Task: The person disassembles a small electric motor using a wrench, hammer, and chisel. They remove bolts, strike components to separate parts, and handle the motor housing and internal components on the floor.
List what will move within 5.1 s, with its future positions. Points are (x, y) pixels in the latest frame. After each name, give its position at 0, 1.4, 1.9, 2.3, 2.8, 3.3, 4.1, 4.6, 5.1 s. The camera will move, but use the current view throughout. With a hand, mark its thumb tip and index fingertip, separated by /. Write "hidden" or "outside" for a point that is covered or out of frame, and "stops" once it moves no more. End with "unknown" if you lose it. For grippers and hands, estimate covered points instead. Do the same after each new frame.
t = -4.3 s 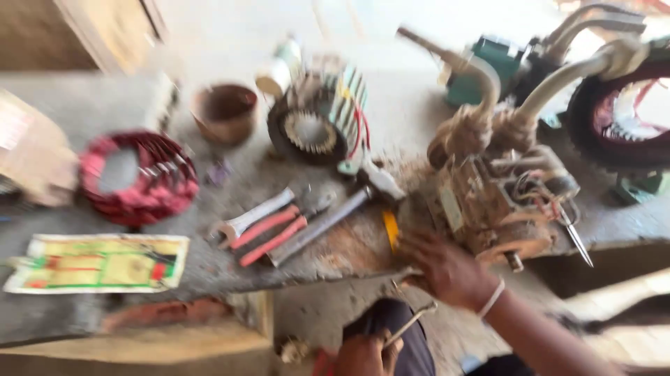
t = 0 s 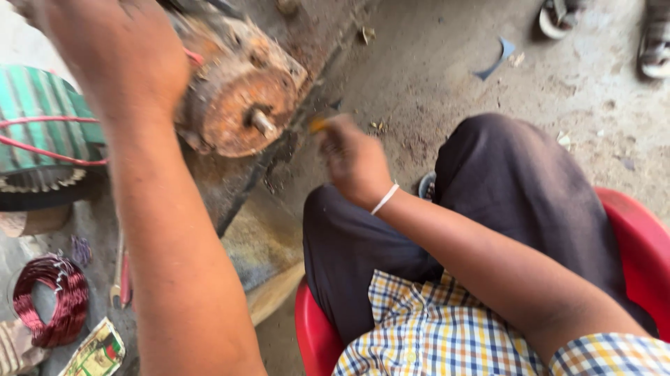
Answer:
rusty pump motor with pipes: (230, 84) (230, 84) (230, 84) (234, 41) outside outside (376, 104) (385, 97) (375, 108)
silver ring wrench: hidden outside (64, 34) (145, 141) (177, 41) (179, 4) (328, 155) (346, 139) (334, 23)
yellow cutter blade: (318, 125) outside stops
left hand: outside outside outside outside outside outside (300, 78)/(306, 70) (312, 76)/(324, 69) (259, 39)/(270, 48)
right hand: (319, 130)/(320, 120) outside outside unknown

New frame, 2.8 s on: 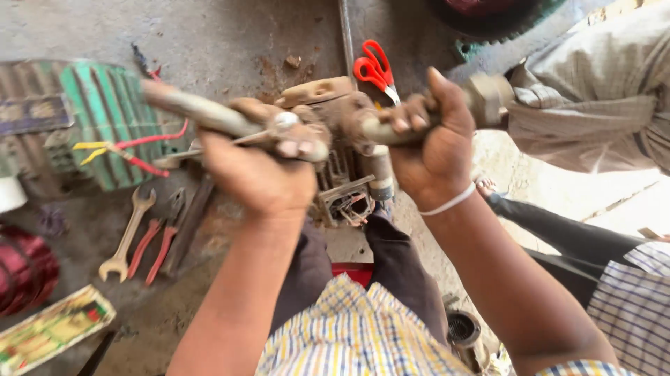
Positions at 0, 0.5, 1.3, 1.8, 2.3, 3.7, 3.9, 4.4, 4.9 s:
rusty pump motor with pipes: (340, 162) (396, 202) (333, 197) (335, 184) (323, 187) stops
silver ring wrench: (225, 144) (317, 229) (286, 218) (282, 180) (320, 115) hidden hidden (267, 85) hidden
steel-handled sledge hammer: (192, 219) (192, 219) (192, 219) (192, 219) (192, 219) hidden (365, 229) (402, 289) (390, 288)
dark steel chisel: hidden (235, 230) (235, 230) (235, 230) (235, 230) (235, 230) (233, 229) (229, 228) (236, 209)
left hand: (205, 109)/(258, 120) (290, 163)/(340, 182) (302, 183)/(310, 183) (299, 166)/(309, 163) (325, 215)/(323, 212) unknown
right hand: (443, 76)/(438, 106) (531, 155)/(532, 176) (366, 164)/(366, 168) (351, 149)/(347, 151) (355, 226)/(350, 217) (341, 275)/(339, 254) (344, 255)/(345, 241) (433, 280)/(430, 281) (407, 274)/(408, 277)

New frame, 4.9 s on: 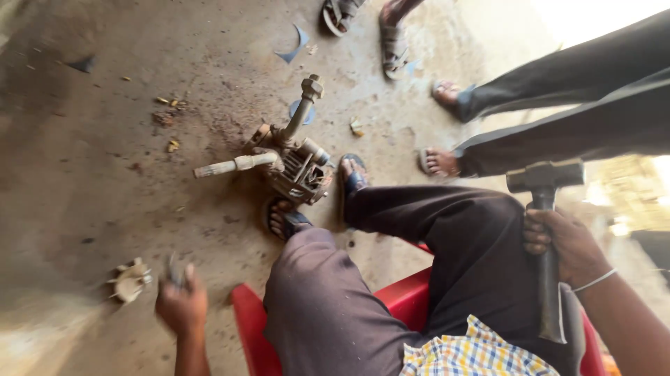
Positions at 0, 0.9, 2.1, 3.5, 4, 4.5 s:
steel-handled sledge hammer: (546, 240) (547, 242) (416, 68) (416, 96) (414, 110) (418, 100)
dark steel chisel: (175, 274) (241, 230) (350, 129) (347, 133) stops
left hand: (190, 257)/(174, 262) (247, 230)/(231, 222) (373, 113)/(366, 128) (368, 115)/(364, 132) (366, 112)/(361, 130) (363, 120)/(359, 129)
right hand: (533, 209)/(537, 212) (501, 219)/(505, 217) (427, 134)/(429, 125) (412, 146)/(416, 147) (406, 156)/(410, 158) (401, 148)/(397, 148)

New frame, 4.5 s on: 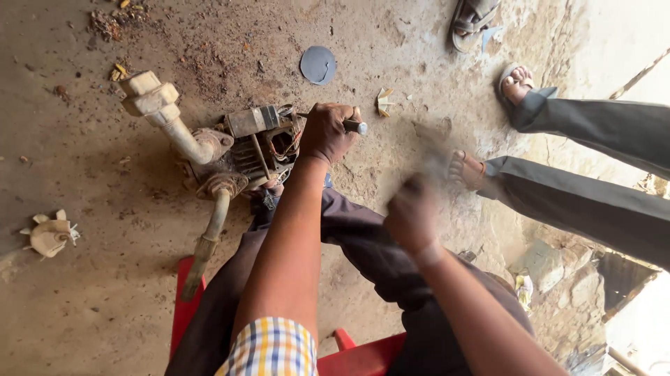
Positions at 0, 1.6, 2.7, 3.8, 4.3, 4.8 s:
steel-handled sledge hammer: (429, 183) (473, 199) (420, 203) (398, 154) hidden hidden
dark steel chisel: (333, 122) (333, 111) (336, 116) (342, 86) hidden hidden
left hand: (363, 113)/(353, 122) (364, 96)/(356, 110) (364, 96)/(356, 115) (342, 120)/(355, 34) unknown
right hand: (390, 194)/(386, 189) (427, 170)/(432, 176) (401, 197)/(405, 206) (402, 172)/(393, 154) unknown

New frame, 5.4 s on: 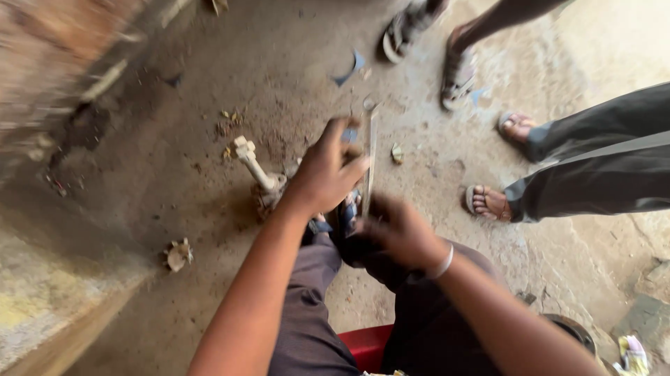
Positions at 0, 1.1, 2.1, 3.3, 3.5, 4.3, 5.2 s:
silver ring wrench: (370, 167) (340, 118) (368, 141) (327, 113) (324, 116) (320, 119) (358, 141)
left hand: (369, 161)/(357, 120) (239, 135)/(236, 142) (239, 136)/(235, 140) (232, 133)/(226, 140) (231, 135)/(227, 141) (234, 137)/(230, 143) (231, 132)/(227, 137)
right hand: (357, 219)/(357, 205) (325, 110)/(329, 132) (352, 149)/(347, 146) (318, 91)/(315, 109) (314, 93)/(313, 109) (311, 98)/(311, 114) (345, 139)/(345, 159)

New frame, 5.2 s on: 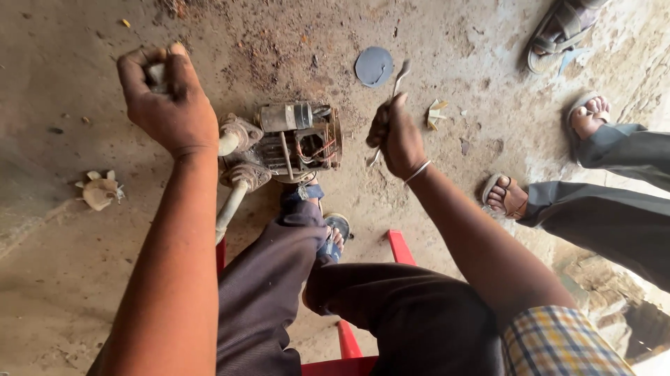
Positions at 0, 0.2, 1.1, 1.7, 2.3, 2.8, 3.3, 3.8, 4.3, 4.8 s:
silver ring wrench: (388, 113) (367, 136) (436, 179) hidden hidden hidden hidden hidden hidden hidden
steel-handled sledge hammer: hidden hidden hidden hidden hidden (466, 210) (454, 210) (433, 214) (431, 217) (425, 213)
dark steel chisel: hidden hidden hidden hidden hidden (463, 103) (344, 76) (354, 86) (352, 94) (352, 102)
left hand: (172, 45)/(164, 54) (168, 44)/(161, 53) (210, 35)/(170, 29) unknown
right hand: (371, 107)/(359, 130) (352, 139)/(357, 145) (395, 183)/(383, 180) unknown

